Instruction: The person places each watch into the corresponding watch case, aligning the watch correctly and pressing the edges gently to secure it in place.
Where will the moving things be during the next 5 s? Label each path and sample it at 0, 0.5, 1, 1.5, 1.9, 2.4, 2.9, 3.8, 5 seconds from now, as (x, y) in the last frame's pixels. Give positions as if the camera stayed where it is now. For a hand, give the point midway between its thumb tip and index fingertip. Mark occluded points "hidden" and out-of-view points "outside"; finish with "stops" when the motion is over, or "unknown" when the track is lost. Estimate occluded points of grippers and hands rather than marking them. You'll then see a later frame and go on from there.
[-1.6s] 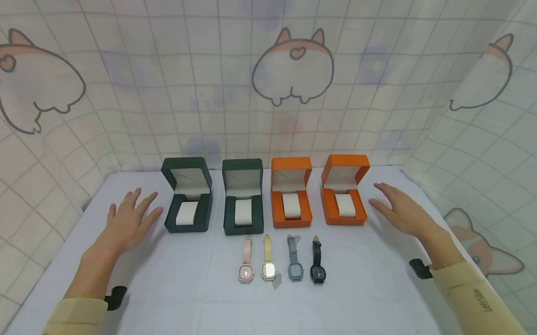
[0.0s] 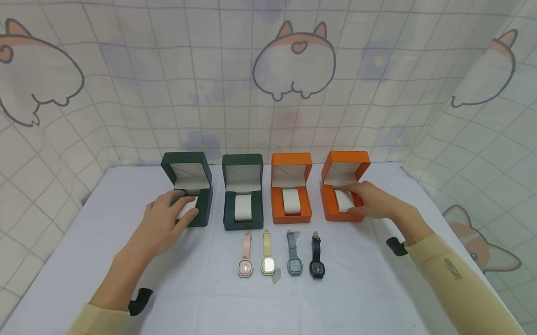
white watch cushion: (345, 200) (344, 199) (344, 198) (345, 194) (347, 190) (347, 191) (341, 196) (326, 201) (320, 207)
left hand: (198, 204) (210, 212) (220, 219) (231, 225) (235, 232) (241, 234) (245, 243) (247, 251) (249, 247)
right hand: (339, 199) (336, 198) (338, 197) (341, 193) (343, 188) (343, 189) (338, 193) (324, 200) (318, 205)

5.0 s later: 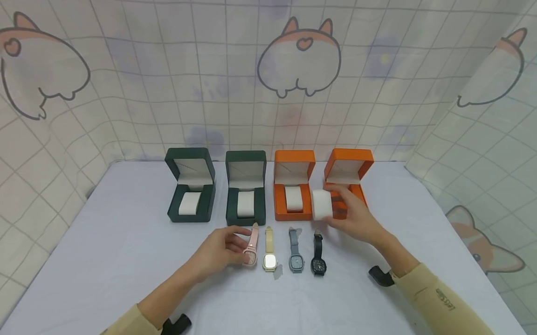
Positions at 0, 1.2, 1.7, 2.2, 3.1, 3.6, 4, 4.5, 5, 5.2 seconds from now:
pink wristwatch: (250, 257) (259, 248) (266, 245) (274, 242) (280, 236) (281, 231) (281, 227) stops
white watch cushion: (322, 205) (301, 222) (293, 230) (291, 232) (292, 231) (294, 227) (292, 224) stops
left hand: (251, 243) (261, 236) (267, 232) (273, 230) (278, 229) (280, 229) (281, 227) stops
right hand: (321, 203) (301, 218) (293, 225) (290, 227) (291, 227) (294, 223) (293, 221) stops

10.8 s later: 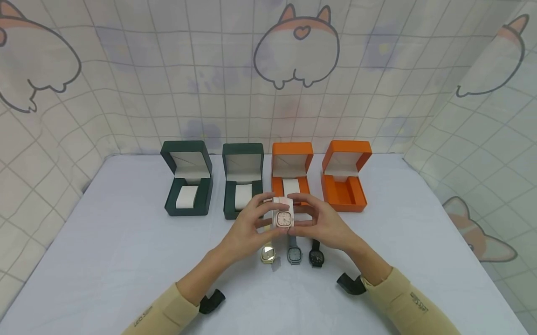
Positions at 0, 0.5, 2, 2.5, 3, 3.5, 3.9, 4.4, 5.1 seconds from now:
pink wristwatch: (284, 219) (283, 217) (280, 209) (280, 210) (285, 211) (288, 210) (294, 205) (305, 200) (323, 195)
white watch cushion: (284, 212) (283, 211) (282, 215) (281, 215) (285, 215) (288, 214) (293, 209) (303, 205) (322, 199)
left hand: (286, 219) (286, 216) (282, 208) (282, 209) (282, 209) (281, 209) (281, 210) (282, 215) (283, 219)
right hand: (286, 212) (286, 210) (283, 210) (283, 211) (286, 211) (290, 210) (295, 206) (305, 201) (323, 196)

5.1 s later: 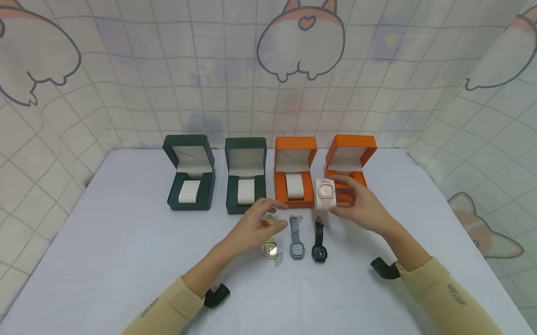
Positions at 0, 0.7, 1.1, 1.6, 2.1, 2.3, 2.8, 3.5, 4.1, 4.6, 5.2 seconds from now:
pink wristwatch: (326, 191) (345, 182) (351, 178) (350, 180) (348, 180) (350, 179) (350, 182) stops
white watch cushion: (326, 195) (343, 185) (350, 182) (350, 184) (349, 184) (349, 184) (349, 186) stops
left hand: (286, 215) (285, 215) (285, 216) (287, 216) (289, 216) (288, 217) (288, 217) (295, 212) (309, 206) (324, 206) (342, 191)
right hand: (326, 192) (344, 182) (350, 178) (349, 181) (347, 181) (348, 180) (347, 183) (345, 184) (368, 152) (365, 139) (353, 142)

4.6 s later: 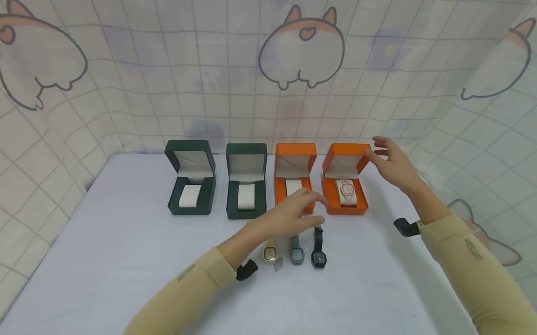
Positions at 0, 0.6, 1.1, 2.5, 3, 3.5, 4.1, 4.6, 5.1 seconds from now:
left hand: (324, 211) (341, 196) (350, 186) (342, 168) (343, 161) (344, 161) (344, 162) (344, 166) (345, 169)
right hand: (364, 145) (353, 148) (354, 151) (356, 159) (356, 161) (356, 164) (356, 165) (355, 168) (356, 171)

